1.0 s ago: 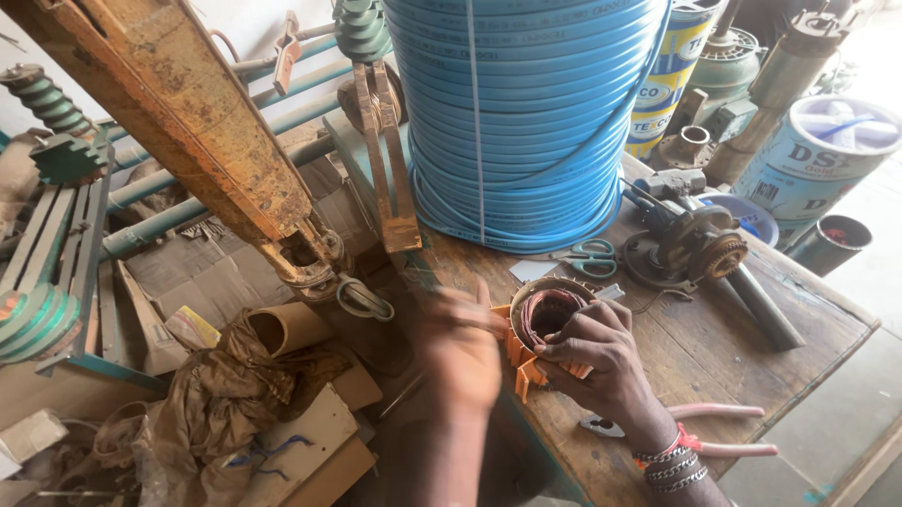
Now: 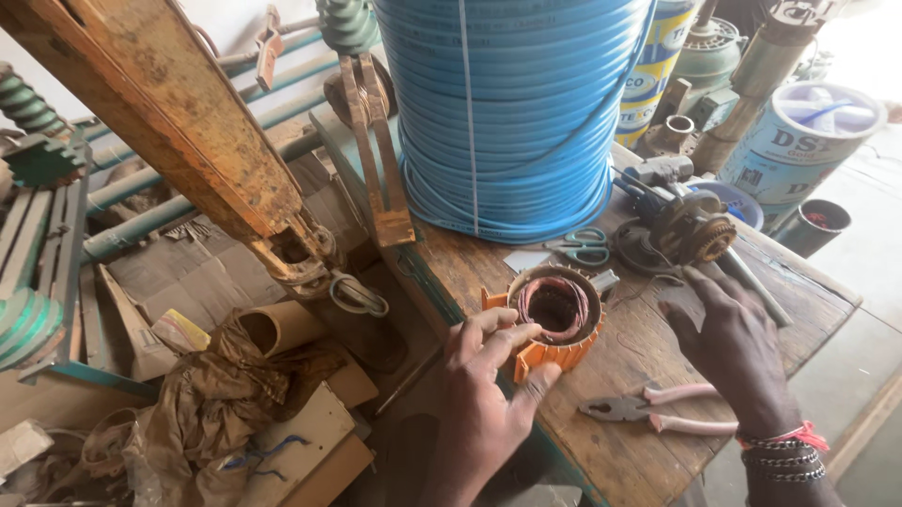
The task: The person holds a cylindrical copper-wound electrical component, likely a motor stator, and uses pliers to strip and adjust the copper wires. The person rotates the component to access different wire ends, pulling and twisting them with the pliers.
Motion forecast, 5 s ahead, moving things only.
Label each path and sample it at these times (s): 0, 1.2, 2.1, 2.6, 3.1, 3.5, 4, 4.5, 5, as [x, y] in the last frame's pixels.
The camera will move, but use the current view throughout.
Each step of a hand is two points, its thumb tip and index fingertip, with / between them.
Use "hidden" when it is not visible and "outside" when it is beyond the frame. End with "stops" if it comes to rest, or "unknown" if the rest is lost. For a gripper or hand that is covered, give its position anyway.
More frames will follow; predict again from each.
orange finned motor stator with copper windings: [552, 318] [542, 312] [551, 354] [565, 291] [566, 293] [571, 295] [554, 292] [536, 296] [530, 297]
left hand: [558, 369]/[533, 328] [572, 358]/[523, 300] [546, 345]/[465, 306] [557, 276]/[501, 246] [550, 281]/[516, 246] [530, 299]/[524, 247] [506, 304]/[508, 254] [474, 315]/[477, 274] [473, 316]/[473, 278]
right hand: [672, 305]/[686, 277] [624, 309]/[611, 287] [619, 330]/[638, 326] [619, 256]/[629, 275] [618, 260]/[618, 265] [641, 286]/[642, 272] [629, 293]/[626, 267] [599, 284]/[595, 251] [588, 297]/[591, 251]

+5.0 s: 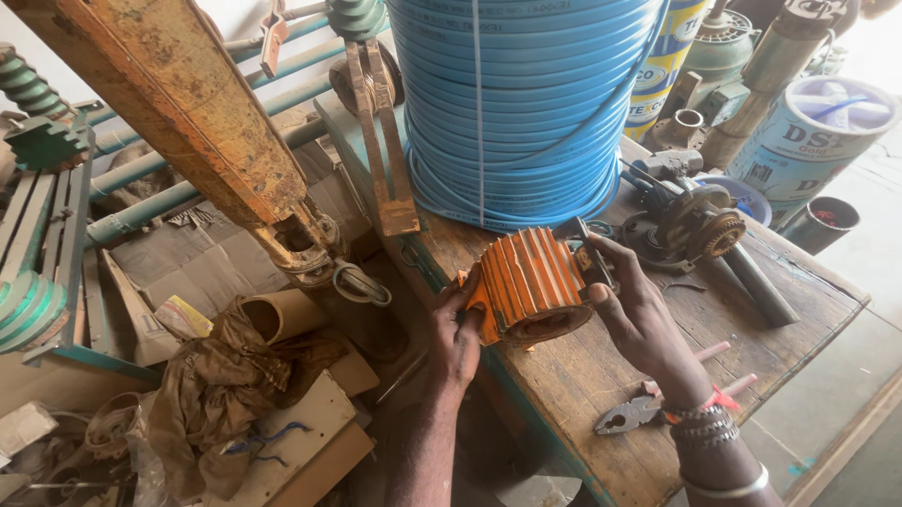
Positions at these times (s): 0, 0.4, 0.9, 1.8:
left hand: [475, 305]/[475, 267] [472, 302]/[475, 272] [482, 300]/[485, 267] [501, 327]/[492, 297]
right hand: [592, 285]/[596, 239] [586, 287]/[590, 236] [606, 291]/[606, 239] [551, 274]/[532, 229]

